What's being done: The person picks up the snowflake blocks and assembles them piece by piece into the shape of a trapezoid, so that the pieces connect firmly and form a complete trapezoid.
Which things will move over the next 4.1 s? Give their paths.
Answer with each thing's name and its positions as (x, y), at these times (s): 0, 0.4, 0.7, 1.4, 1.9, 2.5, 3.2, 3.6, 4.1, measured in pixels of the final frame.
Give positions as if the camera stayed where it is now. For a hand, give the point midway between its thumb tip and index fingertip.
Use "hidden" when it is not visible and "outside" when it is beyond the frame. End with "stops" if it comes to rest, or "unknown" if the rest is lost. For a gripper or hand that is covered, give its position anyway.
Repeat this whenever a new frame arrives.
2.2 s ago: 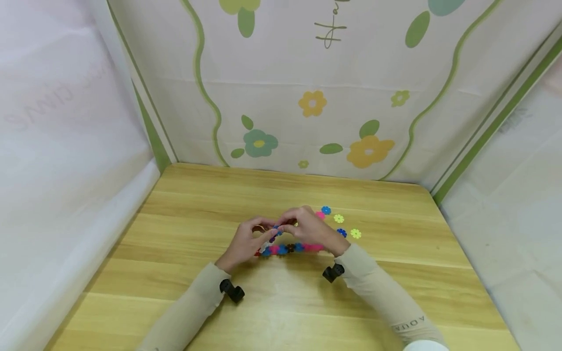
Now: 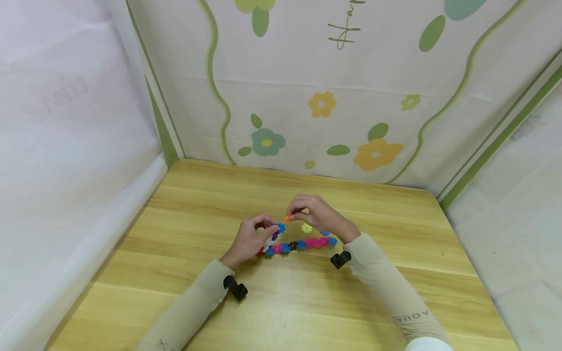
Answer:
yellow snowflake block: (306, 228) (306, 228) (306, 228) (306, 228) (306, 228) (306, 228) (307, 229) (299, 219) (290, 215)
right hand: (288, 221) (285, 223) (283, 224) (282, 228) (283, 230) (305, 225) (307, 232) (301, 219) (291, 215)

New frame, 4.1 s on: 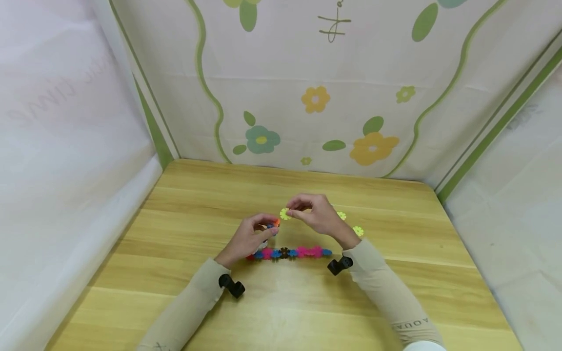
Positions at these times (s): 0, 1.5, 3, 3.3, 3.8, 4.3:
light blue snowflake block: (322, 229) (322, 229) (322, 229) (321, 227) (321, 226) (302, 217)
left hand: (278, 226) (277, 224) (280, 214) stops
right hand: (286, 214) (281, 217) (305, 215) (319, 227) (321, 230) (303, 219)

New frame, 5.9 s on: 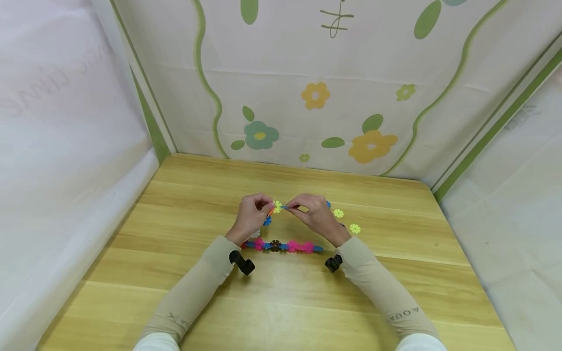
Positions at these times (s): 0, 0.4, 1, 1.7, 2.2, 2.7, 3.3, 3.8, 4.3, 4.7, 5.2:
brown snowflake block: (312, 215) (312, 215) (312, 215) (314, 217) (304, 208) (299, 208) (299, 209) (299, 210) (297, 208) (297, 206) (302, 208)
left hand: (275, 205) (275, 204) (286, 208) (290, 211) (290, 211) (290, 210) (291, 211) (291, 211) (291, 209) (294, 206) (300, 208)
right hand: (286, 210) (286, 210) (305, 209) (312, 220) (306, 209) (301, 209) (302, 210) (300, 211) (297, 208) (298, 205) (323, 209)

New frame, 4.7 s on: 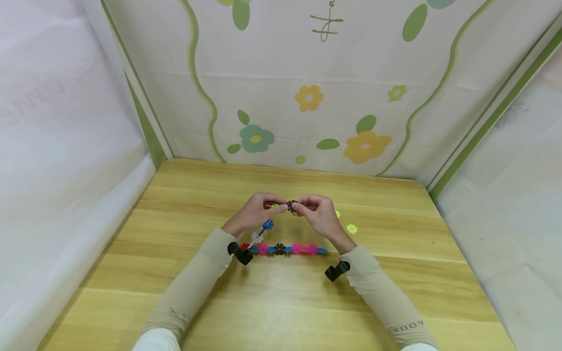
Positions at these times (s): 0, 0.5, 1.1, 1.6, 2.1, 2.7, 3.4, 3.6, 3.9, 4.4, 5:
dark blue snowflake block: (337, 230) (337, 230) (336, 227) (337, 226) (327, 218) (316, 212) (309, 212) (310, 212) (308, 211) (309, 212) (308, 217)
right hand: (294, 206) (318, 209) (337, 228) (336, 229) (325, 221) (317, 216) (309, 214) (308, 214) (308, 214) (308, 215) (309, 221)

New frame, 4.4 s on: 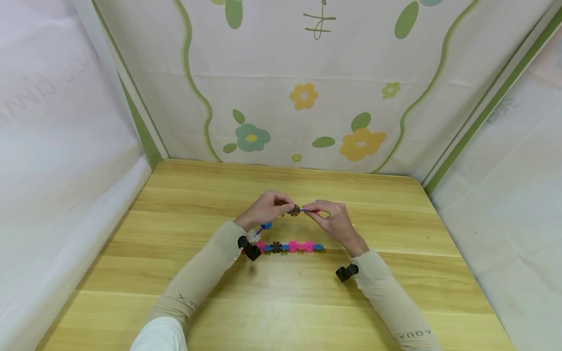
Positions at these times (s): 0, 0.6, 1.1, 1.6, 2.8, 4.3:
yellow snowflake block: hidden (349, 226) (349, 226) (349, 226) (349, 226) (311, 221)
right hand: (305, 213) (305, 219) (303, 220) (302, 220) (345, 216) (315, 221)

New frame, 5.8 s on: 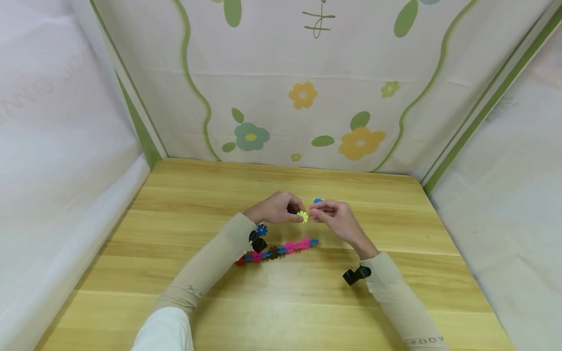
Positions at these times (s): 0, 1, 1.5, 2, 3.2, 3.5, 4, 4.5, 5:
yellow snowflake block: hidden (332, 211) (323, 214) (313, 218) (308, 222) (308, 222) (306, 221) (303, 218) (301, 218)
right hand: (314, 211) (334, 214) (326, 215) (316, 222) (309, 227) (310, 226) (307, 224) (317, 211) (313, 211)

